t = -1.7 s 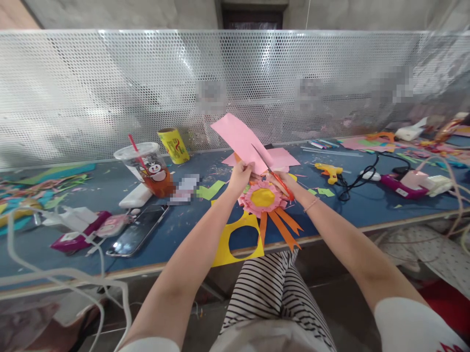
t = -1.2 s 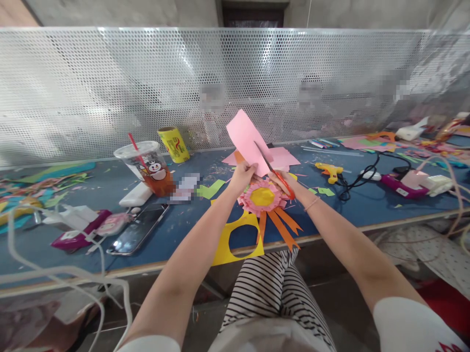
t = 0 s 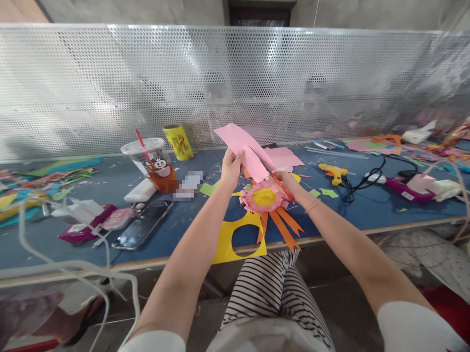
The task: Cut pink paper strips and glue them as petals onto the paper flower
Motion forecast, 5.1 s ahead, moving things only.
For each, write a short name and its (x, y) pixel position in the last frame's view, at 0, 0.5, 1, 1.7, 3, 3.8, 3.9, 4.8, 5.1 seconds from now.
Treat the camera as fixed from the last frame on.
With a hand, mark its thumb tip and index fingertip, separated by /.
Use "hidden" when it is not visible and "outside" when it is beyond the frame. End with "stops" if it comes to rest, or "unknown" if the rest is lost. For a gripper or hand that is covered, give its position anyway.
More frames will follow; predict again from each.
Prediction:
wide pink paper strip: (243, 147) (246, 147) (246, 149) (251, 152) (253, 157) (258, 164) (259, 167) (265, 176) (268, 181)
left hand: (245, 149)/(242, 149) (252, 153)/(249, 154) (250, 155)/(246, 149) (258, 158)/(254, 152) (248, 152)/(248, 157) (258, 157)/(256, 163) (259, 158)/(257, 164) (265, 164)/(262, 171) (269, 168)/(267, 173)
right hand: (266, 180)/(275, 184) (266, 177)/(273, 184) (265, 176)/(273, 185) (267, 174)/(271, 184) (263, 176)/(270, 185) (265, 173)/(268, 185) (266, 173)/(267, 185) (270, 171)/(270, 184) (274, 165)/(269, 182)

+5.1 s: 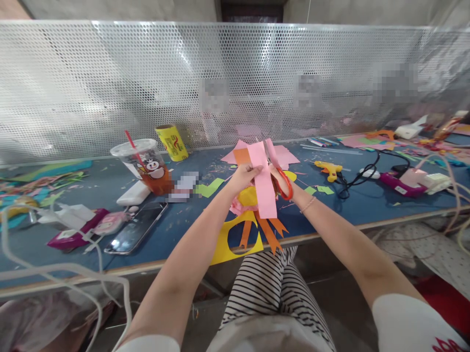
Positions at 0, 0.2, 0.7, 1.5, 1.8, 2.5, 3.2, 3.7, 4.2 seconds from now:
red-handled scissors: (275, 171) (274, 169) (277, 164) (291, 173) (298, 176) stops
yellow glue gun: (329, 169) (329, 169) (329, 169) (329, 169) (329, 169) (329, 169) (329, 169) (328, 164) (327, 159)
wide pink paper strip: (262, 180) (262, 180) (262, 185) (198, 169) stops
narrow pink paper strip: (272, 154) (270, 152) (263, 160) (254, 171) (253, 171) (262, 172) (268, 166) (263, 166) (262, 164)
left hand: (264, 167)/(262, 173) (264, 167)/(261, 173) (265, 170)/(262, 174) (238, 175)/(241, 175) (241, 176)/(246, 174) (255, 175)/(258, 173) (266, 176)/(261, 179) (259, 175)/(260, 172) (255, 177)/(259, 173)
right hand: (268, 164)/(264, 181) (268, 166)/(268, 182) (271, 161)/(271, 177) (291, 175)/(296, 168) (271, 178)/(265, 178) (270, 173)/(269, 171) (273, 164)/(275, 164) unknown

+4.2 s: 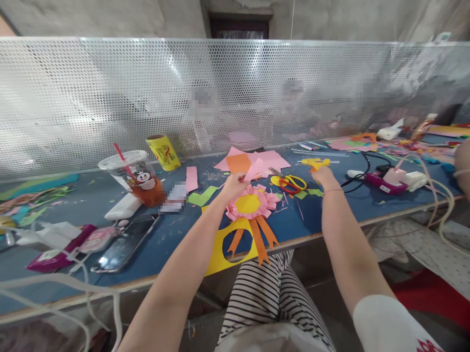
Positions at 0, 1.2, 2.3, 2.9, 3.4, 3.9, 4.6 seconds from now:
yellow glue gun: (316, 163) (288, 155) (303, 165) (299, 179) stops
narrow pink paper strip: (254, 170) (260, 170) (249, 161) (249, 162) (258, 163) (250, 172) (256, 177)
left hand: (248, 183)/(251, 179) (252, 182)/(258, 172) (249, 176)/(250, 164) (254, 177)/(253, 165) (263, 183)/(261, 168) (250, 173)/(240, 171) (255, 176)/(253, 177)
right hand: (311, 170)/(310, 170) (284, 166)/(285, 162) (295, 170)/(301, 165) (292, 157)/(294, 155) (259, 180)/(261, 180) (252, 193)/(255, 192) (259, 175)/(265, 183)

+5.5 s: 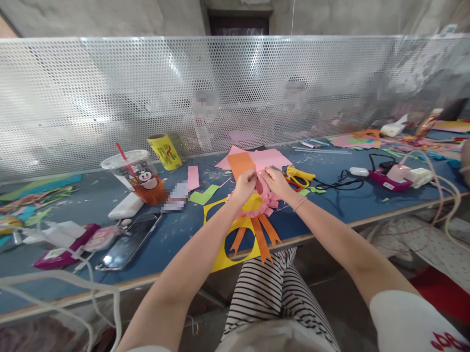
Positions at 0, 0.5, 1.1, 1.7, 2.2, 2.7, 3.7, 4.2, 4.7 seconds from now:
yellow glue gun: (301, 176) (301, 176) (301, 176) (301, 176) (301, 176) (301, 176) (301, 176) (294, 173) (288, 156)
narrow pink paper strip: (261, 181) (262, 181) (262, 181) (263, 175) (264, 172) (264, 172) (256, 169) (249, 169) (251, 170)
left hand: (258, 177)/(262, 178) (258, 179)/(263, 179) (258, 180)/(265, 177) (264, 178)/(257, 176) (263, 177)/(261, 180) (264, 178)/(261, 181) (259, 174)/(255, 175) (250, 173)/(248, 175) (251, 174)/(249, 177)
right hand: (260, 172)/(267, 180) (262, 171)/(268, 179) (262, 171)/(262, 170) (266, 168)/(266, 167) (267, 166)/(268, 167) (268, 166)/(270, 167) (276, 165)/(277, 163) (294, 177)/(300, 173) (282, 162)/(282, 158)

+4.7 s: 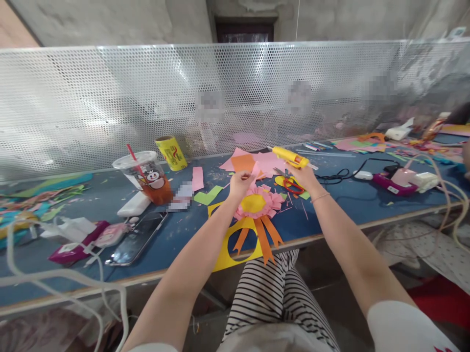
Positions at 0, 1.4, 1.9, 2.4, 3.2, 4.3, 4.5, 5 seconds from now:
yellow glue gun: (292, 158) (283, 167) (289, 160) (304, 164) (328, 170) stops
pink and yellow paper flower with orange ribbons: (253, 203) (253, 203) (253, 203) (253, 203) (253, 203) (255, 204) (255, 203) (255, 187)
narrow pink paper strip: (255, 171) (254, 169) (251, 169) (244, 167) (258, 169) (277, 167) (289, 160) (304, 152)
left hand: (255, 176)/(253, 179) (253, 175)/(252, 178) (250, 172)/(249, 175) (246, 169)/(245, 171) (257, 169)/(257, 176) (247, 197)/(242, 192) (247, 196)/(242, 192) (248, 180)/(244, 173)
right hand: (286, 164)/(285, 160) (283, 173)/(281, 172) (286, 167)/(287, 165) unknown

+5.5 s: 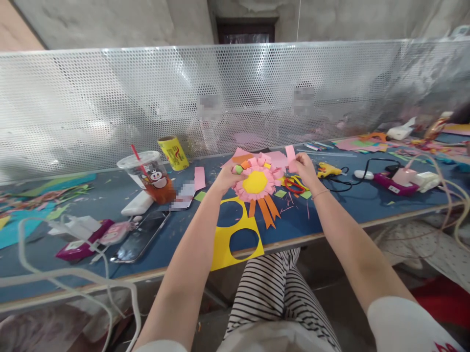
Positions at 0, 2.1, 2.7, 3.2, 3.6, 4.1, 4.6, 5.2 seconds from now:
pink and yellow paper flower with orange ribbons: (256, 182) (252, 164) (256, 175) (262, 181) stops
narrow pink paper strip: (291, 157) (276, 157) (279, 166) (286, 179) (288, 179) (290, 180) (290, 178) (289, 176)
left hand: (248, 178)/(245, 170) (243, 168)/(238, 168) (248, 173)/(244, 165) (254, 178)/(249, 172) stops
right hand: (292, 162)/(295, 160) (282, 167)/(280, 162) (280, 179)/(273, 173) (278, 180)/(274, 175) (276, 177)/(272, 173) (279, 178)/(274, 175) (286, 175)/(283, 174) (287, 160)/(272, 163)

